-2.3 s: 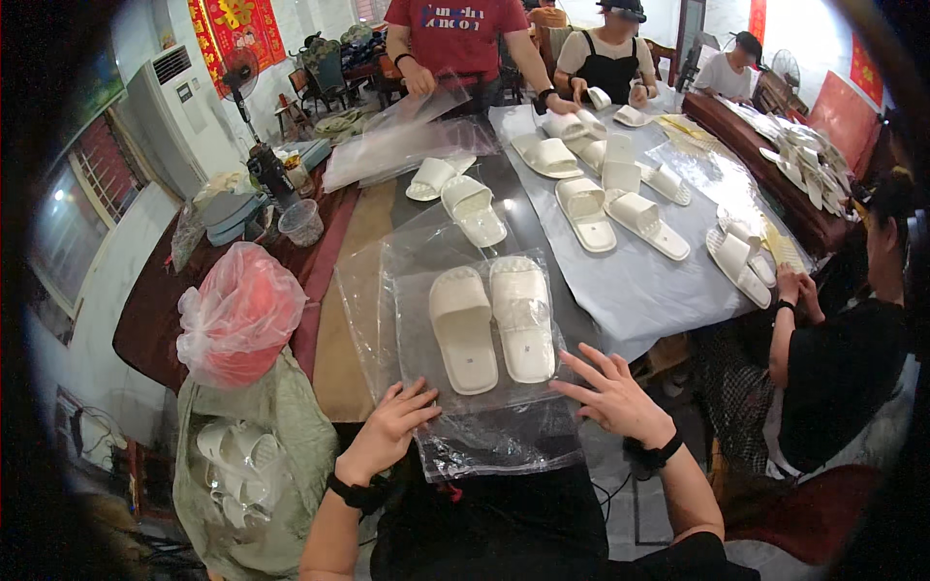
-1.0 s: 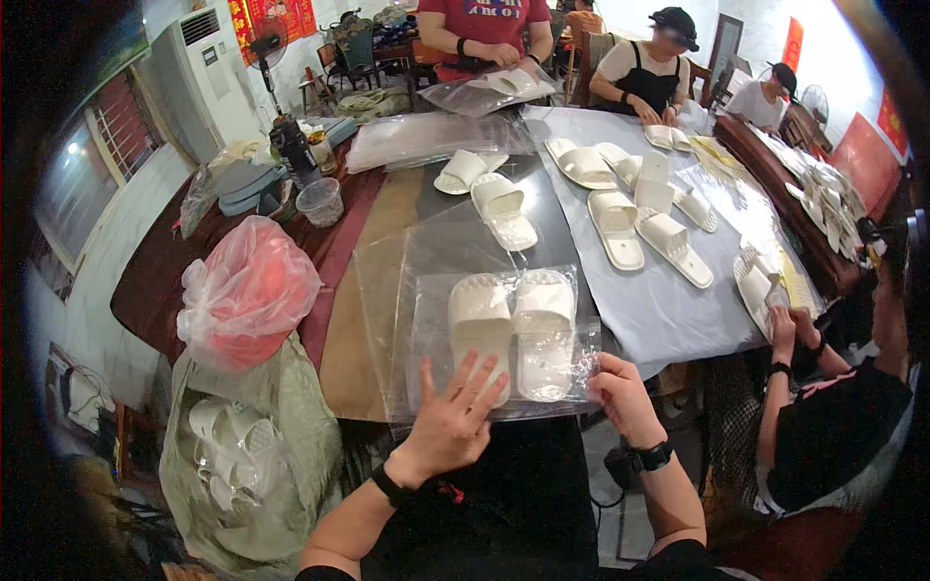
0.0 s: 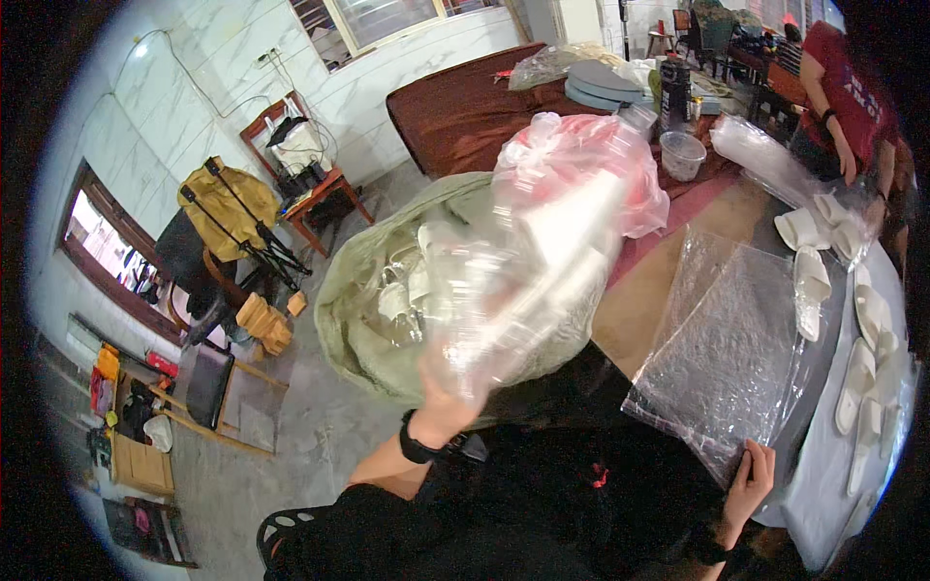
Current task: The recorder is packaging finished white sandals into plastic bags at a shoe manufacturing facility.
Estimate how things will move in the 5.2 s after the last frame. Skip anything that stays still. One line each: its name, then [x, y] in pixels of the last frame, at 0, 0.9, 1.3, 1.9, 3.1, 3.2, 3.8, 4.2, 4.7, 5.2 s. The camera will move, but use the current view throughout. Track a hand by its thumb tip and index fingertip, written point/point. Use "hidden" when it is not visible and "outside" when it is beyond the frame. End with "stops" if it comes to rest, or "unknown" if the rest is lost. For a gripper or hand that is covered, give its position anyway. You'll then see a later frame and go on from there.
pair of white sandals in a clear plastic bag: [526, 276] [446, 281] [458, 283] stops
left hand: [496, 362]/[490, 329] [422, 256]/[426, 242] [411, 273]/[402, 255] [415, 275]/[396, 255] [629, 403]/[667, 386] [632, 405]/[669, 388] [645, 387]/[674, 385] [655, 391]/[695, 406] [650, 351]/[689, 345] [652, 369]/[695, 363]
right hand: [749, 456]/[751, 445] [753, 455]/[754, 445] [750, 459]/[751, 450] [738, 455]/[739, 446] [723, 439]/[739, 425] [724, 438]/[739, 426] [740, 452]/[751, 447] [706, 449]/[726, 427] [703, 435]/[732, 410] [736, 448]/[750, 432]

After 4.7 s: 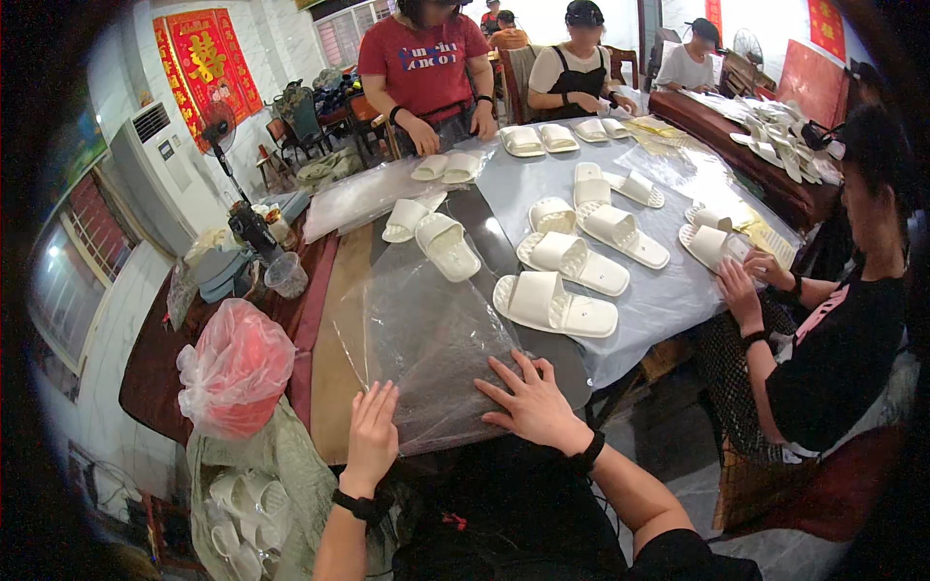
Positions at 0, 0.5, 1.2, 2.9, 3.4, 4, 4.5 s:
clear plastic bag: [433, 349] [434, 351] [438, 346] [429, 347] [457, 362] [467, 378] [468, 377]
pair of white sandals: [564, 285] [564, 285] [564, 285] [467, 379] [459, 360] [461, 362] [454, 365]
left hand: [384, 423]/[396, 392] [401, 429]/[415, 395] [407, 428]/[419, 396] [452, 453]/[470, 414] [463, 478]/[484, 449] [459, 499]/[492, 478] [447, 476]/[473, 438]
right hand: [485, 418]/[479, 381] [512, 395]/[506, 376] [560, 299]/[559, 298] [483, 402]/[472, 378] [470, 387]/[467, 361] [461, 389]/[450, 365] [544, 449]/[536, 426]

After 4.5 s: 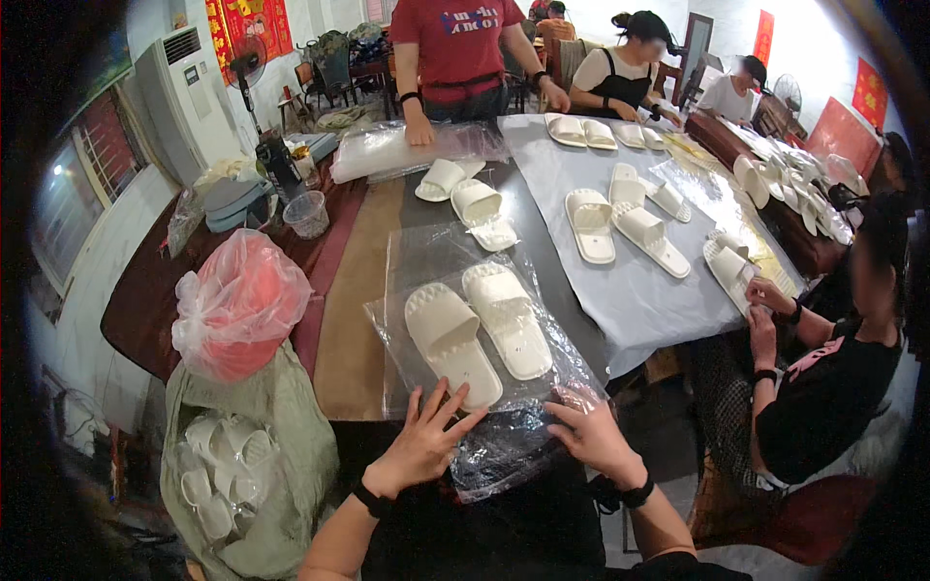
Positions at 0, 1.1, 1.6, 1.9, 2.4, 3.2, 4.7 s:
clear plastic bag: [480, 349] [474, 350] [476, 347] [467, 347] [487, 348] [218, 399] [219, 478]
pair of white sandals: [480, 333] [475, 336] [478, 340] [471, 339] [487, 344] [218, 399] [219, 478]
left hand: [447, 446]/[485, 410] [424, 443]/[437, 432] [414, 421]/[421, 431] [418, 425]/[418, 408] [491, 423]/[486, 381] [192, 471]/[196, 448] [293, 478]/[254, 433]
right hand: [551, 431]/[546, 407] [572, 412]/[566, 398] [573, 382]/[579, 392] [567, 380]/[577, 365] [581, 380]/[575, 370] [518, 378]/[521, 357] [539, 371]/[537, 355]

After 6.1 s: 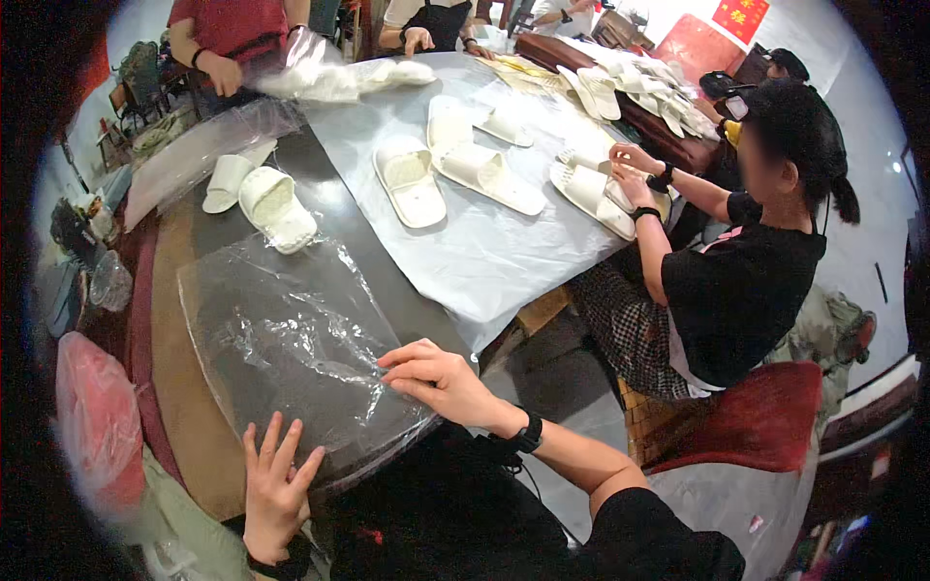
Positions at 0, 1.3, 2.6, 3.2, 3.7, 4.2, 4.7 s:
clear plastic bag: [302, 356] [308, 346] [296, 329] [279, 328] [296, 330] [317, 352] [331, 358]
pair of white sandals: [449, 180] [431, 181] [445, 237] [448, 416] [415, 405] [355, 400] [325, 345]
left hand: [293, 476]/[318, 455] [301, 476]/[294, 437] [297, 444]/[298, 416] [296, 425]/[284, 381] [332, 455]/[333, 408] [381, 475]/[393, 429] [405, 505]/[425, 470]
right hand: [395, 386]/[387, 380] [424, 196]/[416, 182] [447, 242]/[446, 245] [493, 391]/[460, 378] [415, 408]/[409, 401] [374, 404]/[368, 390] [331, 349]/[335, 339]

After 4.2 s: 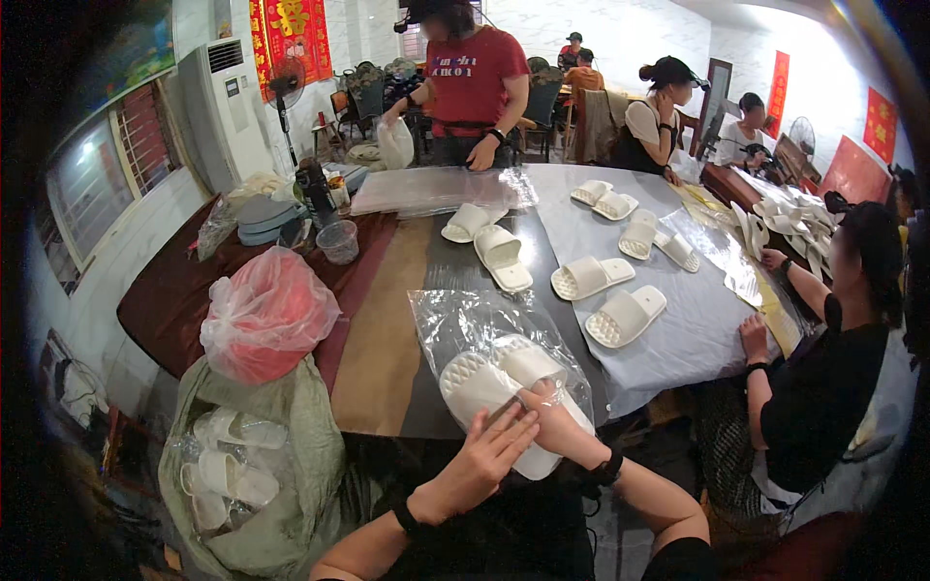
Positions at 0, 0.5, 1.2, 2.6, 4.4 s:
clear plastic bag: [498, 363] [507, 370] [506, 378] [509, 365] [264, 454]
pair of white sandals: [516, 399] [515, 354] [511, 362] [516, 363] [266, 452]
left hand: [501, 459]/[536, 424] [505, 486]/[542, 460] [452, 455]/[491, 428] [423, 410]/[423, 418] [230, 474]/[226, 459]
right hand: [520, 416]/[521, 405] [512, 364]/[517, 359] [567, 451]/[564, 411] [562, 417]/[576, 405] [598, 368]/[596, 385]

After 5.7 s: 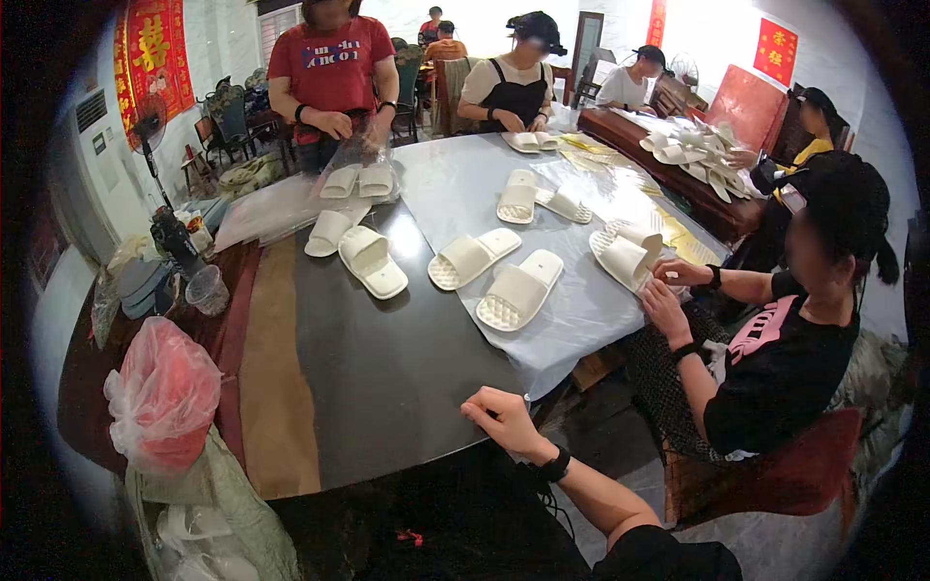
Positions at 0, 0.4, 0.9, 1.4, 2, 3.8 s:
clear plastic bag: [201, 545] [201, 547] outside outside hidden hidden
pair of white sandals: [201, 545] [201, 547] outside outside hidden hidden
left hand: [214, 520]/[210, 520] [242, 536]/[237, 536] [239, 565]/[233, 564] [346, 446]/[323, 409] [334, 445]/[309, 420] [336, 458]/[310, 427]
right hand: [464, 408]/[468, 409] [458, 411]/[463, 412] [466, 401]/[470, 404] [452, 391]/[444, 377] [425, 356]/[414, 323] [554, 352]/[555, 327]

